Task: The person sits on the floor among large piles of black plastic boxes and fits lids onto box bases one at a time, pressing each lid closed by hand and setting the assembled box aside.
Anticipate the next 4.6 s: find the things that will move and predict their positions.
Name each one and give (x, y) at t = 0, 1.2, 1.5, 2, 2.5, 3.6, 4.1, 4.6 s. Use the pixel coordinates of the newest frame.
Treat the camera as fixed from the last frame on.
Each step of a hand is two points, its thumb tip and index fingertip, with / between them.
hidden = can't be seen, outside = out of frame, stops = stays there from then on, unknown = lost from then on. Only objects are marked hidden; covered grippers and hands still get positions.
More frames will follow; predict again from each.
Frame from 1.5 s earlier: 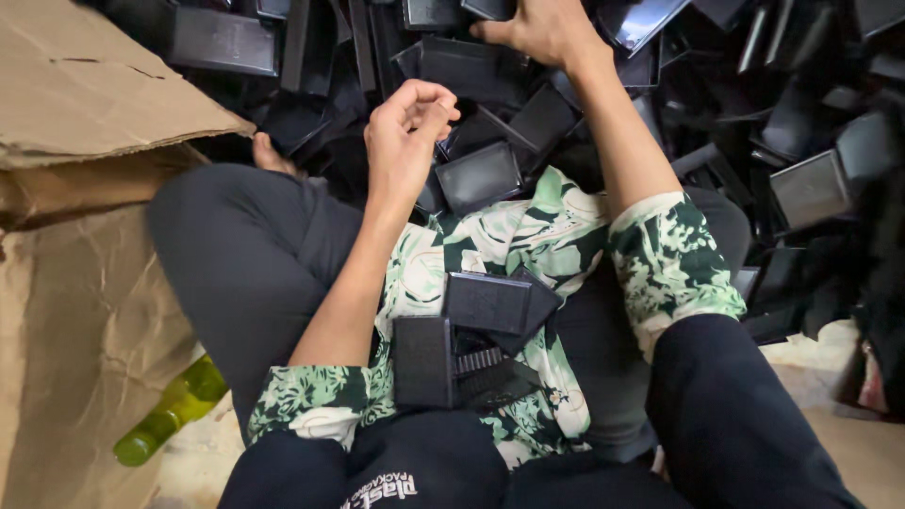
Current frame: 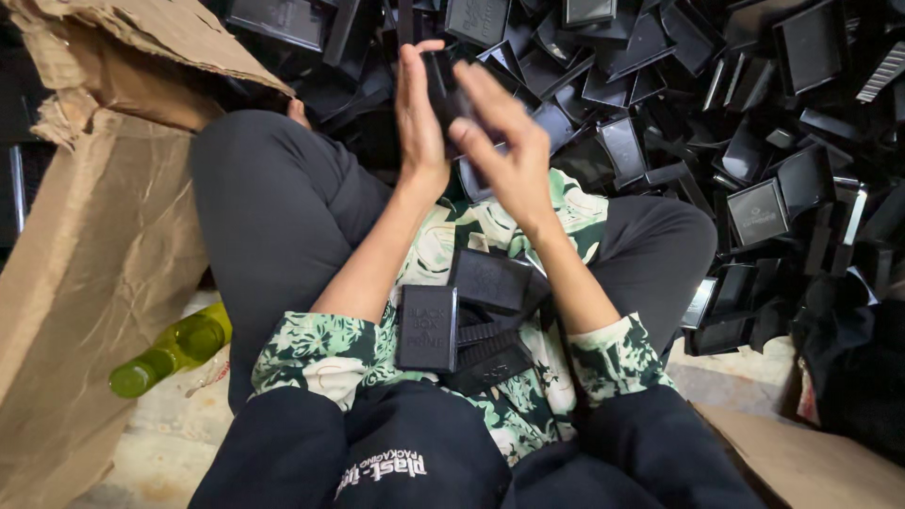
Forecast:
black plastic box: (444, 96) (449, 98) (513, 80) (508, 268) (521, 326) hidden hidden hidden
black plastic box with embossed lid: (427, 328) (427, 328) (427, 328) (427, 328) (440, 354) hidden hidden hidden
black plastic box with ribbed side: (482, 336) (482, 336) (482, 336) (482, 336) (482, 336) (472, 366) (487, 346) hidden
left hand: (402, 58)/(441, 50) (404, 55)/(433, 28) (474, 69)/(483, 45) (444, 231)/(424, 222) (458, 332)/(454, 281) unknown
right hand: (459, 128)/(466, 70) (449, 160)/(470, 80) (511, 111)/(532, 81) (525, 238)/(517, 225) (506, 336)/(484, 260) (489, 392)/(450, 319) (500, 376)/(486, 310) (511, 287)/(514, 244)

